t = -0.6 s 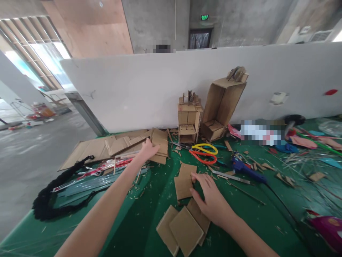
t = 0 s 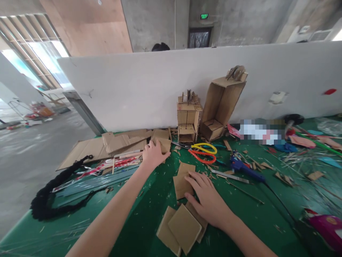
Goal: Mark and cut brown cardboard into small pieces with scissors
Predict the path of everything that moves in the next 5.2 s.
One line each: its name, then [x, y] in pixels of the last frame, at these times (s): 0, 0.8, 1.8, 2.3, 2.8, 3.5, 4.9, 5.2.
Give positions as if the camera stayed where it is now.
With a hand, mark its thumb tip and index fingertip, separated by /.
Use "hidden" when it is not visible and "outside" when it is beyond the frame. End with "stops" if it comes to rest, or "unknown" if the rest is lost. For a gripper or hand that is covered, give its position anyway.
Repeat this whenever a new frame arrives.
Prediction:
cardboard square: [183, 186] [188, 175] [196, 181] [188, 211] [206, 187] [198, 196] [190, 199] [190, 199]
cardboard square: [184, 228] [187, 229] [166, 212] [165, 231] [169, 206] [190, 193] [181, 198] [181, 197]
cardboard square: [167, 230] hidden hidden [169, 239] [174, 216] hidden [183, 199] [183, 199]
cardboard square: [198, 218] [198, 218] [198, 218] [183, 212] [204, 179] hidden [185, 199] [185, 199]
cardboard square: [186, 171] [182, 170] [186, 177] [195, 176] [205, 175] hidden [188, 199] [187, 198]
left hand: [169, 151]/[157, 140] outside/[192, 223] [158, 229]/[170, 200] [159, 246]/[178, 216] [169, 222]/[174, 200] [196, 193]/[196, 172] [194, 191]/[190, 171] [191, 191]/[186, 169]
right hand: [189, 194]/[184, 180] [192, 178]/[193, 164] [188, 188]/[188, 168] [190, 230]/[175, 197] [209, 173]/[198, 166] [200, 178]/[188, 171] [177, 225]/[180, 178] [183, 225]/[180, 179]

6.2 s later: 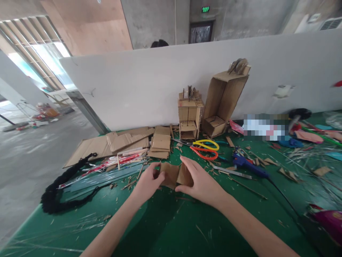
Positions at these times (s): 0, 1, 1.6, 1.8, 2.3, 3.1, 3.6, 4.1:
thin pointed stick: [249, 188] [249, 188] [228, 187] [224, 183] [213, 183] hidden hidden hidden
cardboard square: [184, 176] [190, 177] [189, 178] [188, 180] [188, 180] [194, 189] [190, 185] [190, 185]
cardboard square: [169, 175] [154, 166] [154, 166] [154, 166] [155, 165] [179, 164] stops
left hand: [166, 171]/[164, 165] [187, 187]/[187, 177] [190, 193]/[185, 170] [188, 195]/[186, 173] [159, 169]/[152, 162] [190, 202]/[197, 183] [182, 201]/[184, 193] [180, 200]/[183, 196]
right hand: [178, 191]/[179, 157] [249, 190]/[247, 191] [240, 177]/[235, 181] [234, 162]/[228, 170] [214, 171]/[215, 192] [201, 154]/[203, 168] [204, 150]/[213, 168] [188, 164]/[195, 178]

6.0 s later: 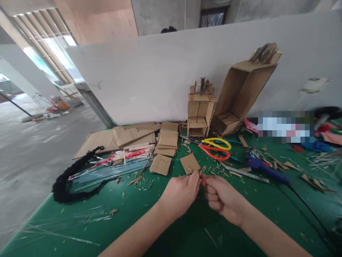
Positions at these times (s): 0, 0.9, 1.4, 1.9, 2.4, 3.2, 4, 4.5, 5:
notched cardboard sheet: [131, 134] [131, 134] [131, 134] [131, 134] [131, 134] [131, 134] [131, 134] [135, 147] [141, 164]
cardboard square: [200, 175] [203, 204] [181, 192] [181, 192] [181, 193] [164, 164] [161, 163] stops
cardboard square: [189, 163] [189, 163] [189, 163] [188, 165] [178, 166] hidden hidden hidden hidden
left hand: [198, 181]/[198, 178] [206, 213]/[202, 192] [175, 174]/[178, 167] [160, 158]/[160, 160] [175, 204]/[174, 187] [168, 172]/[159, 162] [137, 141]/[125, 136] unknown

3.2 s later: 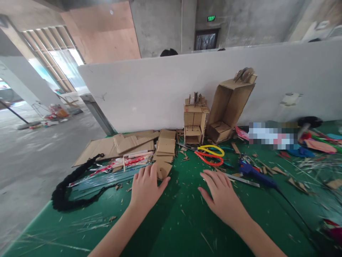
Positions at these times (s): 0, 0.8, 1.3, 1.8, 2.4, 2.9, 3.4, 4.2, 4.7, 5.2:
notched cardboard sheet: [131, 142] [131, 142] [135, 154] [140, 170] [154, 186] [143, 177] [129, 173] [139, 178] stops
red and yellow scissors: [204, 153] [204, 153] [204, 153] [204, 153] [204, 153] [206, 155] [213, 187] [211, 187] stops
left hand: [165, 177]/[157, 168] [137, 149]/[125, 144] unknown
right hand: [201, 187]/[200, 175] [212, 181]/[213, 185] [214, 179]/[212, 181] [211, 179]/[211, 168] [211, 160]/[206, 152] [205, 155]/[210, 149] [208, 196]/[213, 189] [204, 196]/[207, 189] [204, 194]/[207, 191] [204, 197]/[207, 193]

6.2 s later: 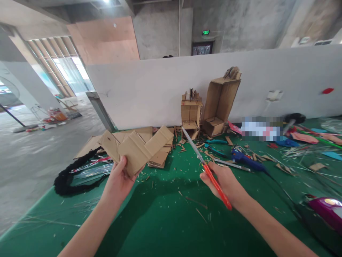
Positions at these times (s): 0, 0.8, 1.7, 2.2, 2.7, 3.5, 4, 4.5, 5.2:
notched cardboard sheet: [133, 153] [144, 156] [145, 157] [147, 156] [142, 154] [147, 158] [148, 158] [141, 157] [121, 207]
red and yellow scissors: [206, 168] [200, 176] [200, 176] [200, 176] [200, 177] [197, 180] [197, 181] [196, 179] [220, 169]
small cardboard piece: hidden hidden hidden [183, 144] [183, 123] stops
left hand: [127, 158]/[125, 149] [141, 163]/[136, 152] [142, 163]/[138, 154] [141, 164]/[139, 155] [139, 162]/[135, 155] [148, 166]/[142, 155] [147, 166]/[141, 155] [138, 164]/[136, 156] [115, 201]/[119, 184]
right hand: [201, 174]/[208, 177] [194, 184]/[199, 178] [194, 179]/[204, 183] [193, 186]/[203, 185] [193, 182]/[206, 188] [191, 188]/[198, 182] [190, 184]/[203, 189] [191, 191]/[200, 184] [218, 173]/[230, 173]

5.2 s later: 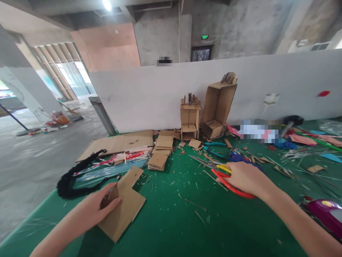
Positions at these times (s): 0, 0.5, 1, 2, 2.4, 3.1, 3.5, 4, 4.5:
notched cardboard sheet: [122, 208] [124, 197] stops
red and yellow scissors: [219, 171] [227, 168] [231, 168] stops
small cardboard piece: [195, 143] [195, 143] [195, 143] [195, 145] [193, 190] [197, 174] [195, 174] [192, 171] [195, 173]
small cardboard piece: [182, 127] [182, 127] [182, 127] [182, 127] [182, 127] [197, 177] [195, 177] stops
left hand: [116, 204]/[120, 186] [171, 143]/[173, 135] [179, 138]/[179, 135] [186, 184]/[186, 180] [169, 189]/[169, 181] [192, 190]/[191, 162] [194, 183]/[194, 172] [189, 179]/[191, 169] [194, 181]/[189, 173]
right hand: [217, 175]/[228, 175] [233, 170]/[233, 165] [217, 176]/[211, 178] [197, 146]/[198, 145] [196, 186]/[190, 182] [201, 170]/[197, 167] [199, 168]/[195, 165] [199, 176]/[194, 165] [200, 176]/[193, 167]

